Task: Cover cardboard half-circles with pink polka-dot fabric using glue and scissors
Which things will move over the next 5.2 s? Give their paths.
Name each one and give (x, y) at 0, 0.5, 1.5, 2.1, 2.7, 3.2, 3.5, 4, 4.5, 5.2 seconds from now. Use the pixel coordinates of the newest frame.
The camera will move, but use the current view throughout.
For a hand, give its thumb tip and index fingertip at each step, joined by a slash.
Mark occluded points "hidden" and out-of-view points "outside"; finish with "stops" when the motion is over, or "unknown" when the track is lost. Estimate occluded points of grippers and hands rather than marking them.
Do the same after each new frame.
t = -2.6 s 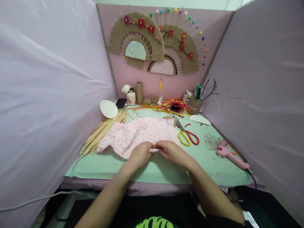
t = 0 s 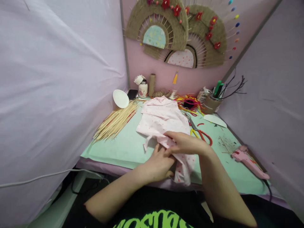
pink polka-dot fabric: (165, 128) (169, 100) (163, 133) (162, 134) (162, 142) (165, 135) (164, 135) (163, 133) (168, 122) (161, 140)
left hand: (174, 175)/(178, 161) (160, 127)/(162, 123) (143, 123)/(141, 119) (151, 152)/(150, 142) (147, 206)/(153, 208) (152, 130)/(148, 124) (142, 141)/(138, 136) (138, 160)/(141, 154) (132, 134)/(137, 138) (141, 123)/(137, 121)
right hand: (165, 148)/(163, 139) (179, 84)/(177, 87) (181, 161)/(177, 149) (183, 155)/(182, 147) (180, 202)/(165, 164) (183, 133)/(184, 131) (196, 142)/(198, 138) (190, 162)/(196, 169) (211, 132)/(213, 137) (183, 131)/(186, 132)

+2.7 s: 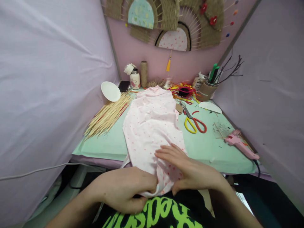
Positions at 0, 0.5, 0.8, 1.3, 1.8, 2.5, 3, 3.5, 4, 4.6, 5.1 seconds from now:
pink polka-dot fabric: (153, 134) (157, 127) (156, 127) (156, 124) (156, 112) (156, 131) (156, 130) (158, 120) (158, 118) stops
left hand: (139, 197)/(144, 199) (143, 122)/(139, 117) (133, 135)/(130, 130) (131, 153)/(135, 147) (119, 128)/(124, 132) (134, 116)/(130, 115) (134, 109)/(133, 108) (136, 100)/(137, 96) (155, 117)/(152, 115) (151, 115)/(150, 113) (145, 127)/(141, 126)
right hand: (172, 189)/(157, 156) (176, 123)/(177, 121) (189, 130)/(191, 126) (183, 151)/(190, 157) (202, 119)/(204, 125) (177, 121)/(181, 121) (176, 114)/(178, 116) (178, 102)/(180, 100) (157, 139)/(157, 135) (180, 120)/(182, 119) (188, 136)/(192, 141)

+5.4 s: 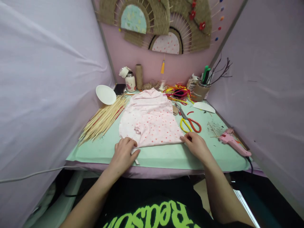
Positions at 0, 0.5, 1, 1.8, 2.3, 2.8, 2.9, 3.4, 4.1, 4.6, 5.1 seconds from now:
pink polka-dot fabric: (151, 119) (152, 120) (151, 121) (153, 125) (151, 125) (153, 125) (153, 124) (154, 123) (152, 123) (153, 123) (153, 127)
left hand: (138, 149)/(136, 147) (138, 156)/(135, 153) (120, 147)/(118, 151) (133, 133)/(130, 129) (140, 128)/(136, 126) (139, 133)/(133, 133) (140, 134)/(135, 133) (141, 127)/(138, 125) (145, 143)/(140, 147) (143, 141)/(142, 143) (143, 160)/(140, 163)
right hand: (182, 136)/(185, 140) (184, 135)/(188, 139) (184, 138)/(189, 139) (184, 136)/(185, 132) (176, 138)/(179, 135) (173, 120)/(177, 121) (170, 120)/(174, 122) (176, 115)/(177, 115) (185, 138)/(187, 141) (187, 135)/(191, 138) (197, 154)/(196, 152)

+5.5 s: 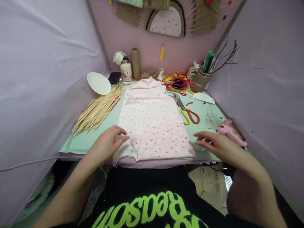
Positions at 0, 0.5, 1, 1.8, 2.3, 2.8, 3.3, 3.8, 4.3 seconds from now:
pink polka-dot fabric: (152, 120) (151, 122) (149, 109) (148, 109) (147, 112) (146, 112) (147, 109) (148, 109) (151, 114)
left hand: (129, 135)/(127, 135) (128, 112)/(127, 112) (127, 95)/(126, 93) (138, 133)/(136, 134) (137, 138)/(136, 135) (136, 138)/(134, 133) (133, 130)/(130, 133) (132, 132)/(130, 135) (157, 117)/(153, 113)
right hand: (195, 140)/(192, 137) (171, 111)/(170, 110) (171, 95)/(171, 90) (178, 127)/(181, 130) (158, 114)/(155, 113) (156, 105)/(156, 105) (171, 107)/(170, 103) (181, 129)/(183, 133) (182, 141)/(186, 145)

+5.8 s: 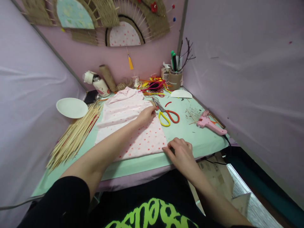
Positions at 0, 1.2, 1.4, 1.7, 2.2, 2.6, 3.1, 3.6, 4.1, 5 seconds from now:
pink polka-dot fabric: (129, 124) (127, 124) (127, 125) (128, 126) (128, 126) (128, 126) (127, 127) stops
scissors with red and yellow handles: (164, 111) (174, 110) stops
left hand: (154, 114)/(158, 111) (149, 143)/(148, 131) (164, 158)/(162, 138) (164, 161)/(163, 143) (162, 172)/(165, 148) (165, 173)/(166, 148) (136, 149)/(139, 140) (102, 144)/(103, 143) (92, 142)/(97, 140) (127, 148)/(110, 136)
right hand: (164, 147)/(168, 151) (172, 112)/(174, 107) (156, 110)/(157, 108) (152, 108)/(154, 106) (153, 108)/(155, 106) (152, 108)/(155, 106) (142, 127)/(142, 124) (140, 146)/(136, 138) (139, 147)/(136, 139) (139, 137)/(147, 121)

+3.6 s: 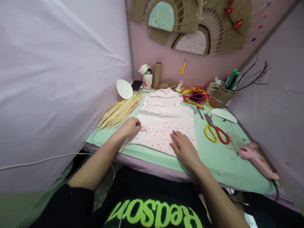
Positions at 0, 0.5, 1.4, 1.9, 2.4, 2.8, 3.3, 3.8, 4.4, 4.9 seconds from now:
pink polka-dot fabric: (164, 124) (164, 123) (162, 124) (163, 122) (164, 123) (164, 123) (164, 123) (165, 122) (165, 121) (164, 114)
scissors with red and yellow handles: (213, 127) (213, 127) (213, 127) (213, 127) (213, 127) (213, 127) (213, 127) (213, 127) (217, 125) (221, 156)
left hand: (140, 126)/(140, 126) (135, 121)/(137, 121) (160, 140)/(145, 123) (163, 157)/(158, 132) (162, 181)/(163, 149) (155, 179)/(154, 147) (154, 175)/(154, 146) (161, 138)/(159, 127) (168, 114)/(169, 114) (166, 108)/(168, 105)
right hand: (172, 143)/(169, 135) (172, 143)/(170, 135) (171, 135)/(182, 124) (168, 156)/(176, 137) (163, 174)/(165, 150) (171, 182)/(179, 153) (177, 176)/(181, 152) (211, 129)/(216, 130) (216, 131)/(220, 127) (224, 162)/(223, 157)

